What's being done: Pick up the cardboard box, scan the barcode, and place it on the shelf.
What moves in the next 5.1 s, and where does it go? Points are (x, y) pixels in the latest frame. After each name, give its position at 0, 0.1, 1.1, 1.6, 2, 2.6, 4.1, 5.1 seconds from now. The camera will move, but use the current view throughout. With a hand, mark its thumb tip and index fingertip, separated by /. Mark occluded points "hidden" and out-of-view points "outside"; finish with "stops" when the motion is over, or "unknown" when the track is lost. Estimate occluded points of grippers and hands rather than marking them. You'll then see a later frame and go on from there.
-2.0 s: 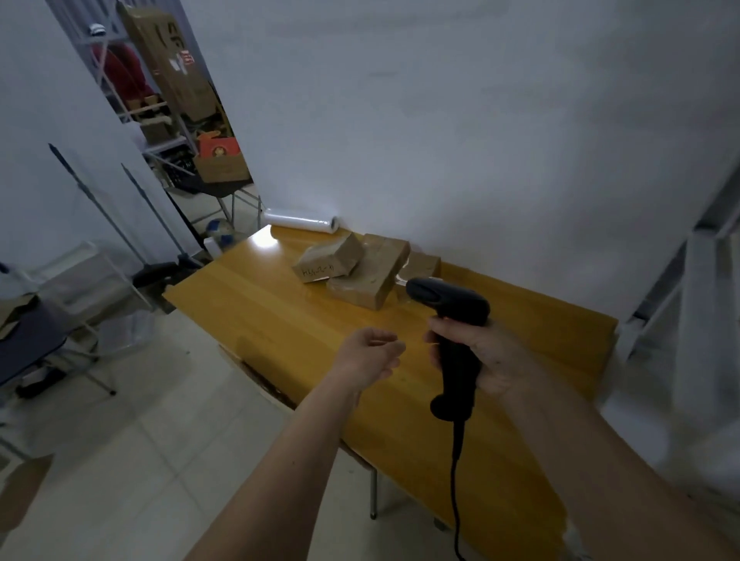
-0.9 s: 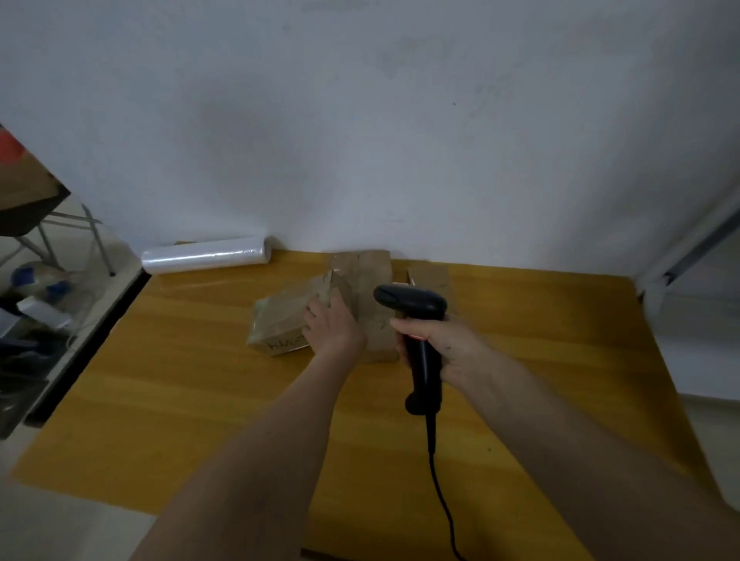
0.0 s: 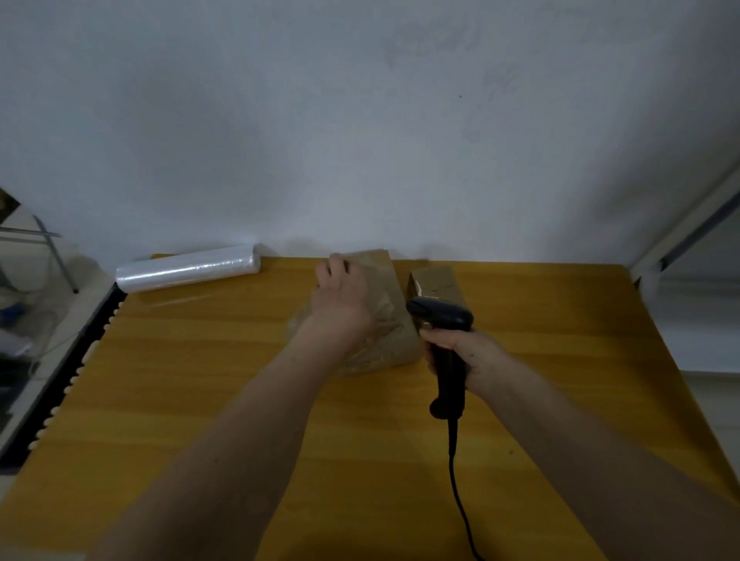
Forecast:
black handheld barcode scanner: (447, 347) (452, 342) (597, 417) (634, 427) (706, 435) outside hidden hidden
medium oblong cardboard box: (341, 315) (351, 305) (511, 386) (504, 390) (532, 349) (539, 343) outside hidden
left hand: (361, 309)/(349, 265) (370, 304)/(359, 247) (530, 437)/(480, 348) (522, 402)/(459, 366) (536, 384)/(500, 336) (546, 385)/(492, 332) outside unknown
right hand: (416, 341)/(423, 345) (422, 335)/(427, 336) (562, 399)/(561, 406) (596, 410)/(592, 412) (660, 416)/(671, 427) (711, 436)/(711, 449) outside unknown

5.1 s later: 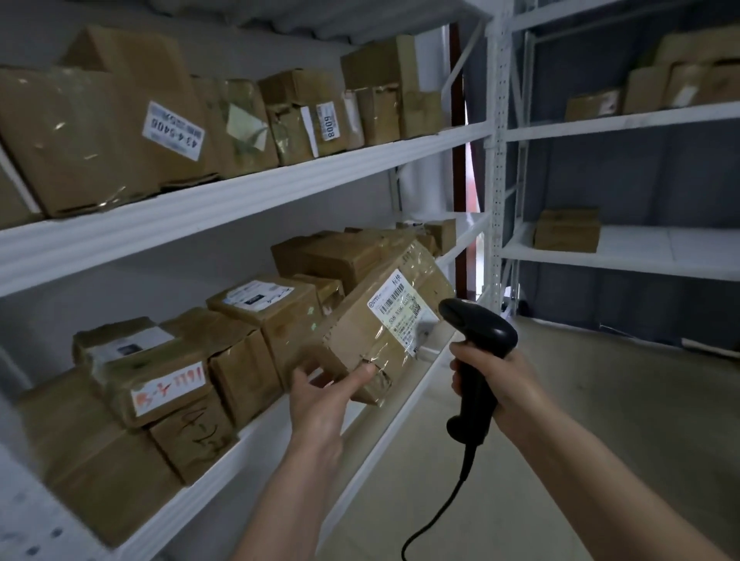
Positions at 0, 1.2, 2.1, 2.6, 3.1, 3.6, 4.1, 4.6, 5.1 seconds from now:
black handheld barcode scanner: (478, 361) (489, 242) (489, 211) (471, 215) (478, 214) (428, 282) (302, 457) outside outside
medium oblong cardboard box: (379, 322) (444, 234) (462, 215) (443, 214) (442, 218) (442, 218) hidden hidden hidden
left hand: (382, 365)/(329, 352) (455, 250)/(416, 243) (484, 221)/(460, 222) (477, 228)/(451, 220) (472, 232)/(474, 222) (414, 314)/(409, 309) outside/(263, 558) outside outside
right hand: (448, 351)/(455, 351) (475, 238)/(476, 236) (482, 210)/(482, 209) (465, 216)/(462, 215) (470, 216)/(471, 213) (426, 291)/(417, 288) (302, 480)/(290, 479) outside outside

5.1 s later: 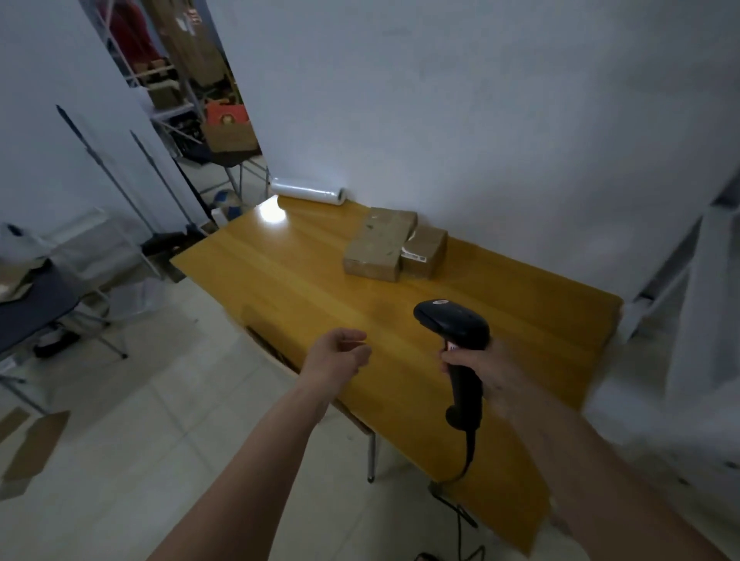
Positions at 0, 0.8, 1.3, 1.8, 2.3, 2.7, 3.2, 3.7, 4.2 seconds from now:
black handheld barcode scanner: (461, 356) (427, 267) (432, 268) (445, 282) (438, 294) (441, 311) (446, 317) (451, 311) (444, 292)
small cardboard box with blue handwriting on its label: (424, 250) (424, 250) (427, 242) (427, 277) (422, 308) (406, 327) (406, 327) (419, 312) (429, 277)
left hand: (368, 347)/(366, 339) (400, 252)/(400, 250) (438, 258)/(408, 232) (420, 293)/(408, 257) (402, 320)/(404, 286) (384, 344)/(391, 301) (391, 314)/(381, 296) (400, 313)/(403, 315) (407, 287)/(411, 283)
right hand: (433, 361)/(437, 355) (412, 262)/(417, 262) (419, 265)/(423, 264) (433, 277)/(436, 277) (425, 289)/(426, 288) (428, 308)/(429, 306) (432, 311)/(434, 310) (435, 305)/(435, 306) (428, 285)/(427, 288)

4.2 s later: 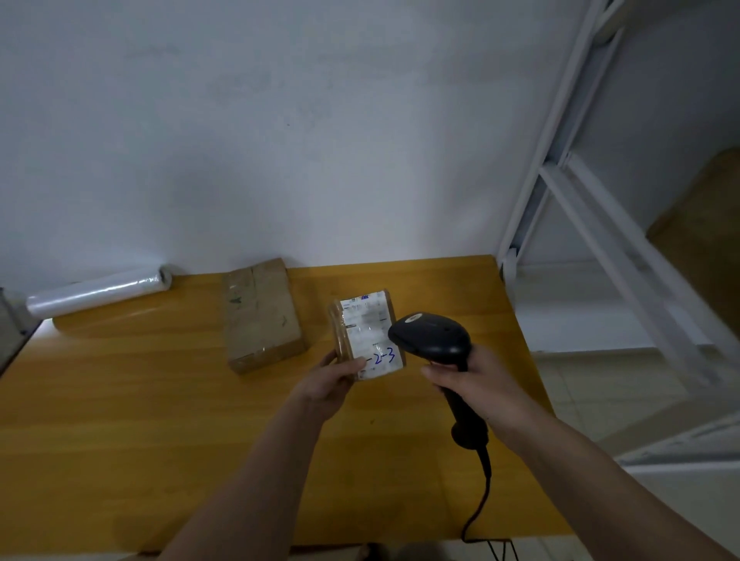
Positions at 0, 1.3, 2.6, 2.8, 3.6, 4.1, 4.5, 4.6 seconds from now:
black handheld barcode scanner: (447, 370) outside hidden hidden hidden hidden hidden hidden
small cardboard box with blue handwriting on its label: (367, 335) (584, 554) hidden hidden hidden hidden hidden hidden
left hand: (367, 370)/(352, 353) (564, 534)/(549, 514) unknown
right hand: (422, 371)/(423, 375) outside unknown

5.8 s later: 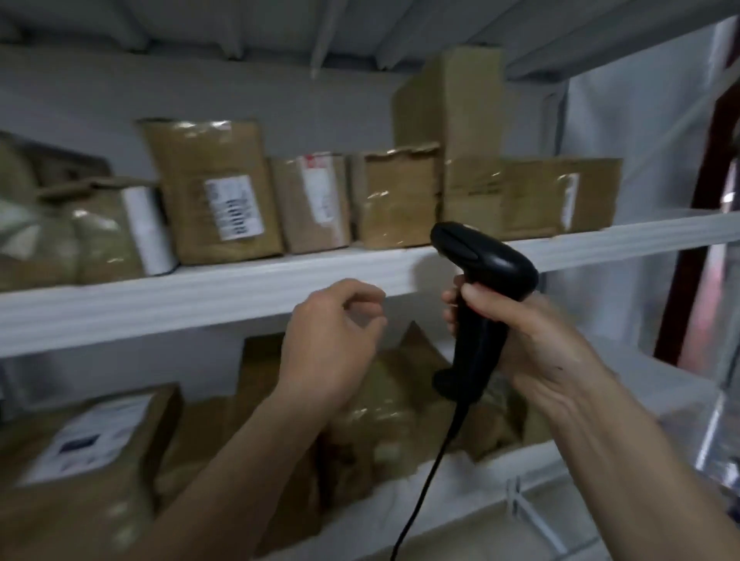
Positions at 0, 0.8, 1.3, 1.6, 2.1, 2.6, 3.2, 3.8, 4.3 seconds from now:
black handheld barcode scanner: (481, 303) outside hidden outside outside outside outside outside outside
left hand: (384, 315)/(390, 295) outside unknown
right hand: (464, 297)/(452, 278) outside unknown

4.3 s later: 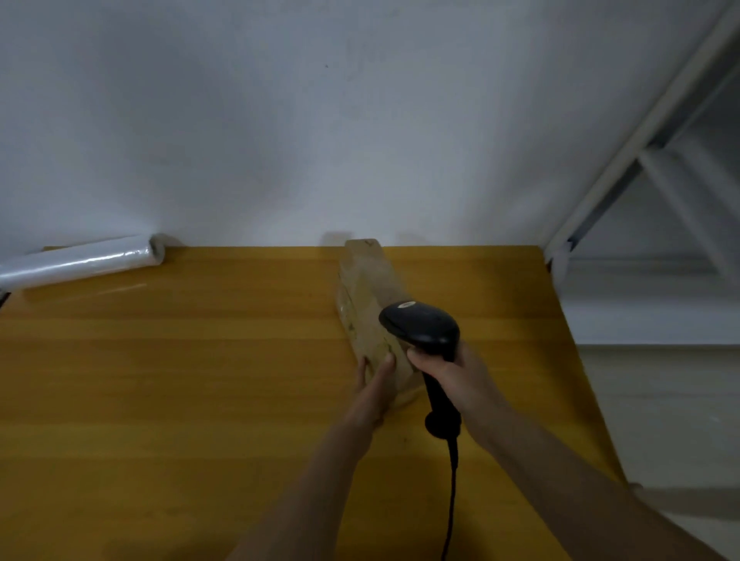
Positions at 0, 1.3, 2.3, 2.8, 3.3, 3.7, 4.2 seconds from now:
black handheld barcode scanner: (431, 359) (492, 404) (529, 432) (606, 483) outside outside hidden
large flat cardboard box: (375, 318) (398, 360) (390, 347) (432, 448) outside outside outside
left hand: (397, 357)/(370, 355) (387, 412)/(374, 390) (356, 391)/(355, 340) (443, 420)/(431, 371) outside/(590, 498) outside outside
right hand: (404, 346)/(407, 330) (461, 393)/(459, 390) (497, 444)/(484, 396) (562, 467)/(571, 444) outside outside unknown

